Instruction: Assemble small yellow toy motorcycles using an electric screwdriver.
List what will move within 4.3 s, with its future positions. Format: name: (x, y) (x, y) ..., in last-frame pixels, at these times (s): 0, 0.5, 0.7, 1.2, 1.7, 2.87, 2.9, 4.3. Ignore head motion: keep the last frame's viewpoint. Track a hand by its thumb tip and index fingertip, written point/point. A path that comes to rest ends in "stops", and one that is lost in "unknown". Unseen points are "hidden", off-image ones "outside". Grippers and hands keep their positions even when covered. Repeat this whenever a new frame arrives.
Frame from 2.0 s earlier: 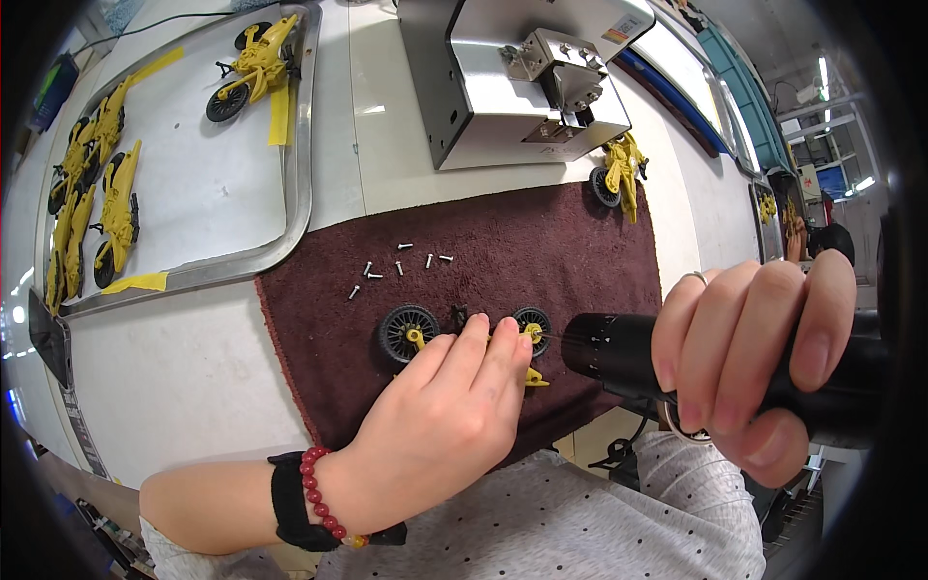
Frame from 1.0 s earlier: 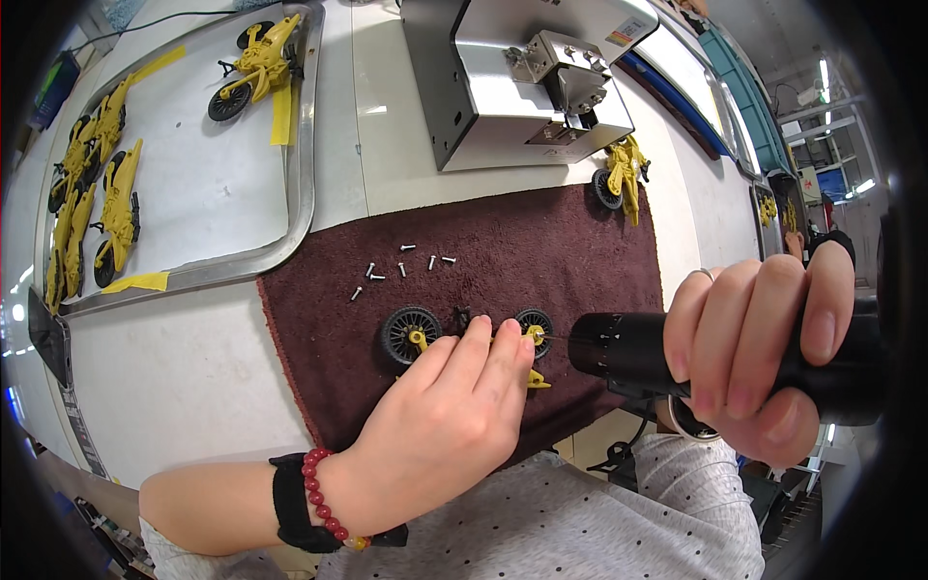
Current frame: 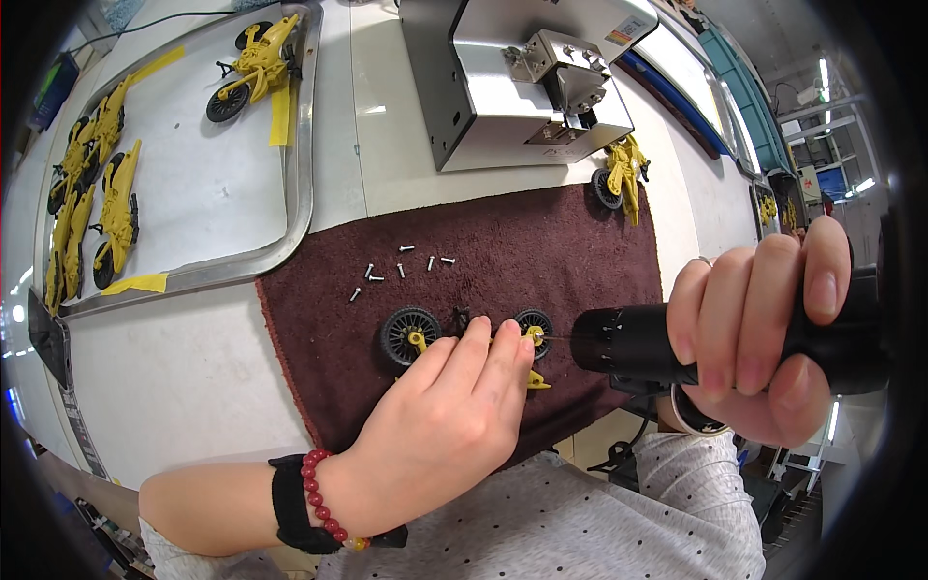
black electric screwdriver: (718, 338) (720, 323) (720, 326) (718, 329) (724, 331) (822, 194) (819, 175) (778, 373)
right hand: (792, 390)/(824, 294) (787, 374)/(813, 264) (789, 378)/(821, 269) (781, 381)/(814, 286) (728, 369)/(778, 300) unknown

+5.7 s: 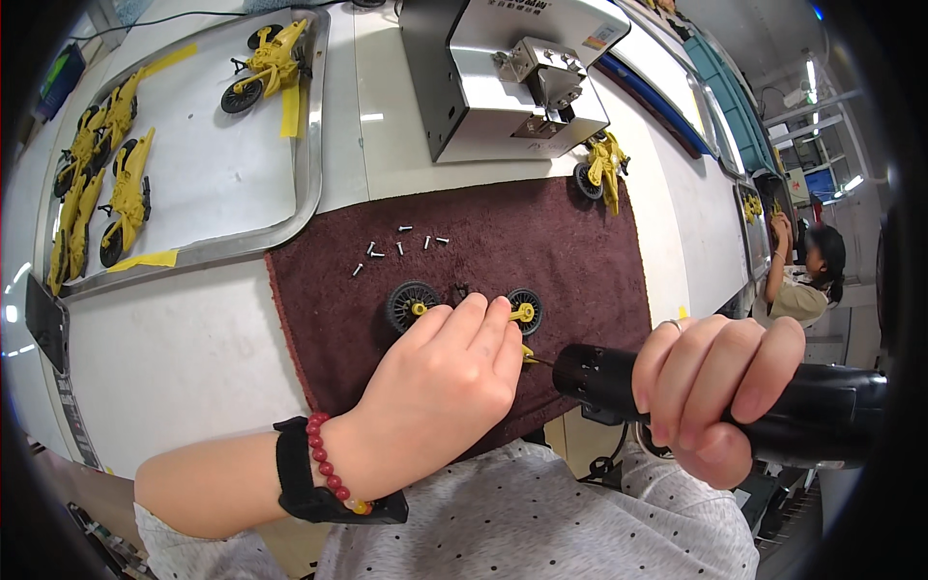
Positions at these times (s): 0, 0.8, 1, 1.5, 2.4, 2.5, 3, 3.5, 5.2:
black electric screwdriver: (710, 399) (732, 395) (723, 383) (725, 354) (719, 350) (718, 350) (711, 350) (704, 350) (660, 353)
yellow toy motorcycle: (467, 326) (462, 323) (467, 324) (486, 341) (482, 342) (480, 338) (434, 303) (388, 285) (239, 562)
left hand: (484, 366)/(502, 329) (477, 362)/(497, 327) (482, 360)/(501, 327) (477, 378)/(510, 336) (455, 338)/(486, 297) (455, 327)/(488, 286) (408, 235)/(457, 209) (384, 228)/(442, 170) outside/(190, 499)
right hand: (695, 449)/(755, 397) (773, 455)/(810, 398) (758, 440)/(793, 373) (777, 353)/(782, 316) (754, 350)/(760, 314) (753, 348)/(759, 312) unknown

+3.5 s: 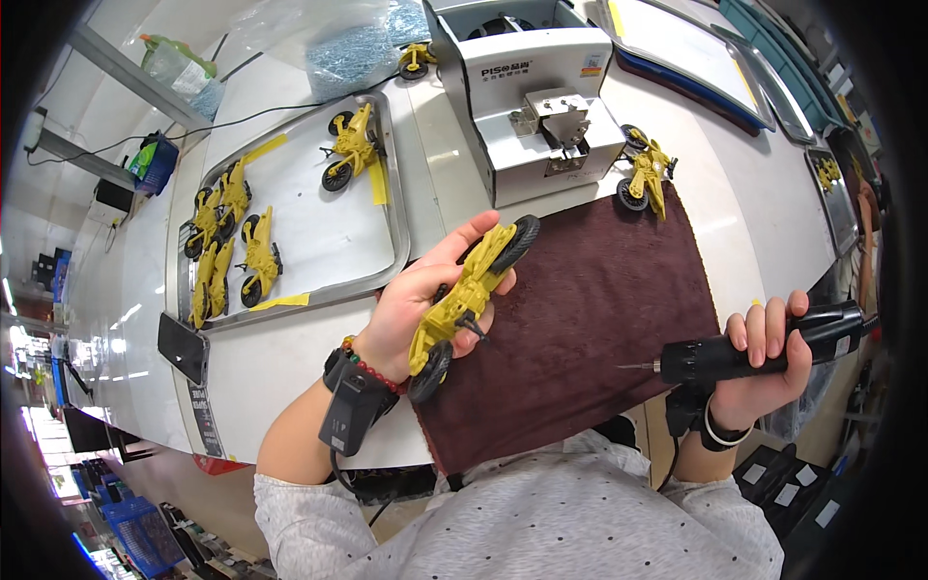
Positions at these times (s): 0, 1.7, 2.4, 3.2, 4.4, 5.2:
black electric screwdriver: (758, 347) (724, 352) (745, 371) (765, 374) (739, 101) (702, 78)
yellow toy motorcycle: (463, 306) (332, 530) hidden hidden hidden hidden
yellow toy motorcycle: (260, 257) (260, 257) (256, 259) (521, 342) (530, 330) (532, 330)
left hand: (453, 266)/(495, 214) (351, 569)/(303, 480) (268, 296)/(252, 250) (511, 415)/(549, 352) (528, 360)/(549, 335) (530, 361)/(550, 336)
right hand: (795, 338)/(799, 302) (786, 331)/(789, 322) (787, 358)/(790, 329) (802, 374)/(809, 338) (793, 49)/outside outside

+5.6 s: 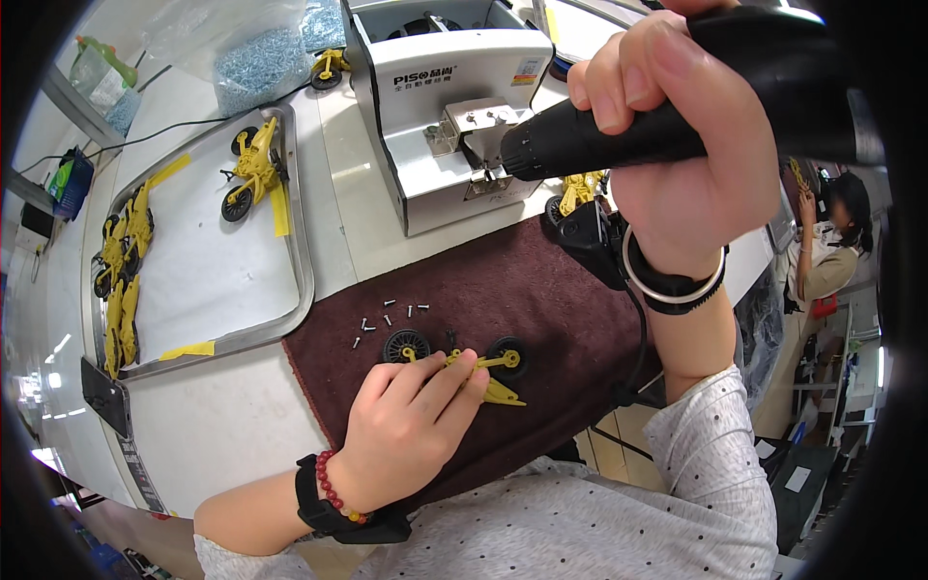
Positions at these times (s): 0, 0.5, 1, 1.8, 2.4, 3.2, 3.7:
black electric screwdriver: (682, 113) (724, 291) (662, 448) (636, 442) (628, 467) (700, 115) (659, 95)
left hand: (460, 402)/(479, 376) (467, 401)/(482, 376) (475, 398)/(480, 376) stops
right hand: (688, 11)/outside (855, 245)/(848, 198) (661, 532)/(724, 477) (636, 512)/(699, 462) (583, 524)/(645, 495) (799, 63)/(766, 6) outside

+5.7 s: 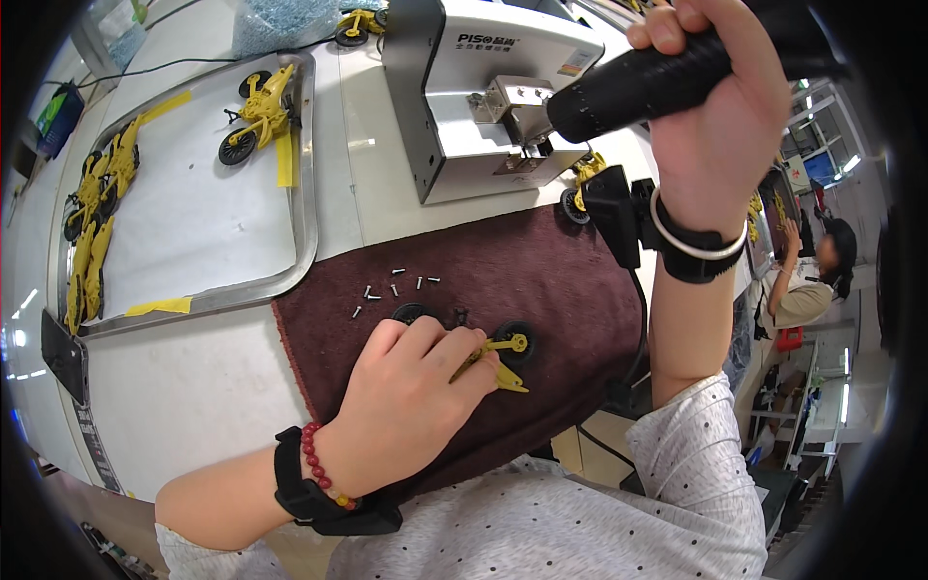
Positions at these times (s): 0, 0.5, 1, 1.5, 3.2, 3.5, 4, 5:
black electric screwdriver: (689, 70) (702, 326) (675, 324) (667, 308) (639, 307) (678, 324) (739, 255) (702, 90)
right hand: outside (792, 353)/(808, 254) (696, 356)/(727, 255) (719, 313)/(731, 224) (649, 343)/(694, 280) (661, 397)/(695, 261) (830, 248)/(816, 168) outside

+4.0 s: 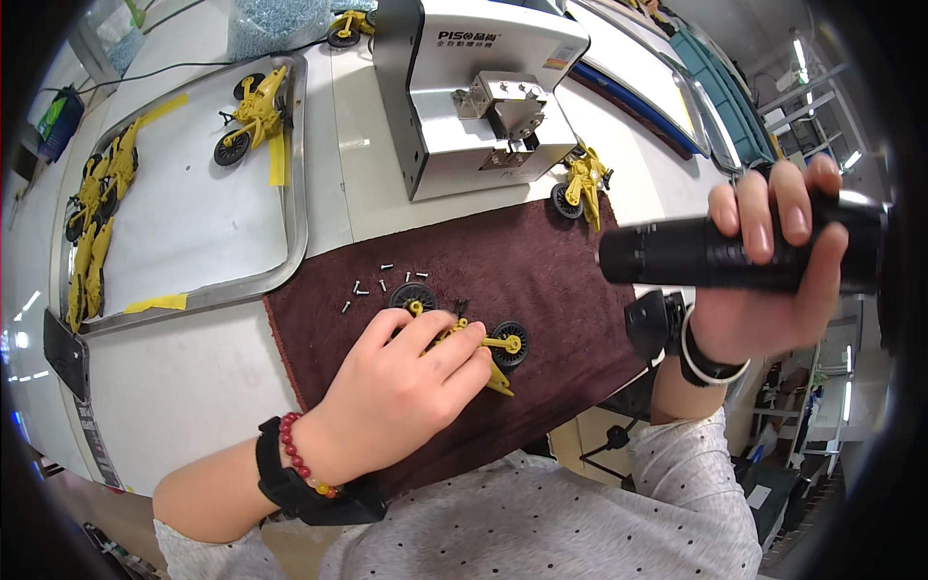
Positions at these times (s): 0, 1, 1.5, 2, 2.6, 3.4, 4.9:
black electric screwdriver: (740, 252) (698, 81) (694, 101) (656, 281) (621, 296) (623, 266) (668, 56)
right hand: (834, 245)/(818, 162) outside (773, 28)/outside (712, 328)/(720, 192) (674, 372)/(699, 219) (598, 322)/(620, 233) outside

